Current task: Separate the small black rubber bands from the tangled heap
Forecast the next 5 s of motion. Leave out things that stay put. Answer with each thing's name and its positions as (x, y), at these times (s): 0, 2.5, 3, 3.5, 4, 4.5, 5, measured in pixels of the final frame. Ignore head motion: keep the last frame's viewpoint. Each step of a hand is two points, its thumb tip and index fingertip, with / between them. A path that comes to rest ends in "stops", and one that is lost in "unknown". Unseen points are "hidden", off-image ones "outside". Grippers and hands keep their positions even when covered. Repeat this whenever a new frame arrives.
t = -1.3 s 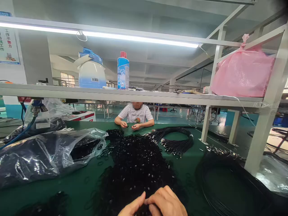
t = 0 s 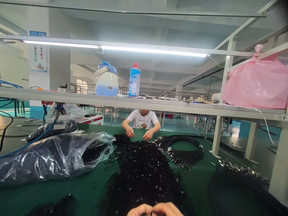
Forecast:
small bunch of black rubber bands: hidden outside outside (148, 215) outside outside (148, 215)

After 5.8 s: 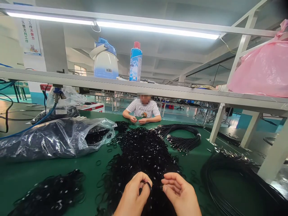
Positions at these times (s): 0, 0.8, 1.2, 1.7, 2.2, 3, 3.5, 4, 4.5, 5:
small bunch of black rubber bands: (146, 188) (148, 188) (141, 177) (154, 199) (143, 200) (155, 192) (155, 198) (147, 185) (148, 191) (150, 190)
left hand: (148, 186)/(151, 188) (151, 186)/(152, 190) (143, 172)/(139, 173) (160, 195)/(164, 187) (143, 173)/(152, 174) (161, 190)/(159, 189) (165, 196)/(162, 195) (154, 182)/(152, 187) (153, 190)/(156, 185) (150, 188)/(154, 183)
right hand: (163, 186)/(164, 178) (161, 188)/(160, 181) (164, 187)/(164, 184) (163, 185)/(164, 181) (158, 188)/(153, 186) (158, 187)/(157, 184) (163, 190)/(159, 181) (170, 188)/(163, 185) (158, 190)/(159, 197) (162, 188)/(155, 195)

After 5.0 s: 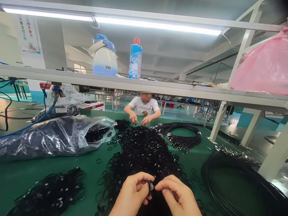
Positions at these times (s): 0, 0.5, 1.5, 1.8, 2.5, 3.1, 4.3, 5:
small bunch of black rubber bands: (150, 188) (150, 187) (149, 189) (150, 189) (151, 188) (147, 188) (153, 198) (145, 192)
left hand: (150, 187)/(154, 181) (150, 188)/(152, 188) (154, 185)/(155, 187) (154, 187)/(156, 188) (157, 185)/(155, 184) (149, 192)/(154, 189) (149, 200)/(159, 199) (145, 190)/(158, 183)
right hand: (163, 187)/(156, 193) (161, 184)/(160, 181) (167, 183)/(163, 182) (160, 187)/(156, 184) (164, 188)/(158, 189) (164, 192)/(158, 195) (162, 199)/(157, 204) (166, 184)/(164, 190)

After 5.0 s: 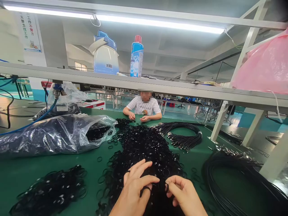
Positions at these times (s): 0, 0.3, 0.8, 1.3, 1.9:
small bunch of black rubber bands: (146, 190) (148, 188) (148, 188) (143, 178) (145, 196)
left hand: (146, 188)/(159, 182) (151, 183)/(158, 185) (152, 189)/(154, 196) (145, 179)/(149, 182) (142, 190)/(157, 176)
right hand: (166, 183)/(165, 188) (164, 186)/(163, 190) (168, 185)/(167, 191) (173, 177)/(173, 186) (176, 171)/(173, 171)

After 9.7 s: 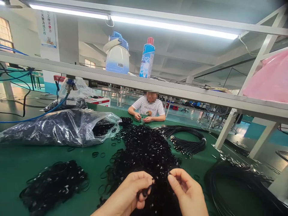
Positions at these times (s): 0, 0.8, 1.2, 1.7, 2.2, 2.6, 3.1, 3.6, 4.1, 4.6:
small bunch of black rubber bands: (144, 192) (146, 188) (145, 192) (144, 189) (151, 191) (154, 185) (152, 191) (145, 180) (154, 187) (144, 181)
small black rubber band: (170, 174) (159, 182) (157, 183) hidden hidden hidden hidden hidden hidden hidden
left hand: (155, 181)/(155, 185) (161, 183)/(158, 187) (157, 181)/(155, 184) (150, 176)/(153, 175) (157, 188)/(159, 187) (158, 184)/(155, 186) (159, 192)/(157, 190) (150, 180)/(156, 179) (154, 186)/(156, 191) (148, 182)/(148, 188)
right hand: (168, 177)/(166, 179) (160, 187)/(159, 180) (162, 187)/(158, 182) (170, 184)/(163, 180) (163, 187)/(160, 190) (165, 180)/(163, 180) (157, 185)/(159, 184) (163, 181)/(162, 177) (159, 188)/(155, 178) (170, 181)/(166, 180)

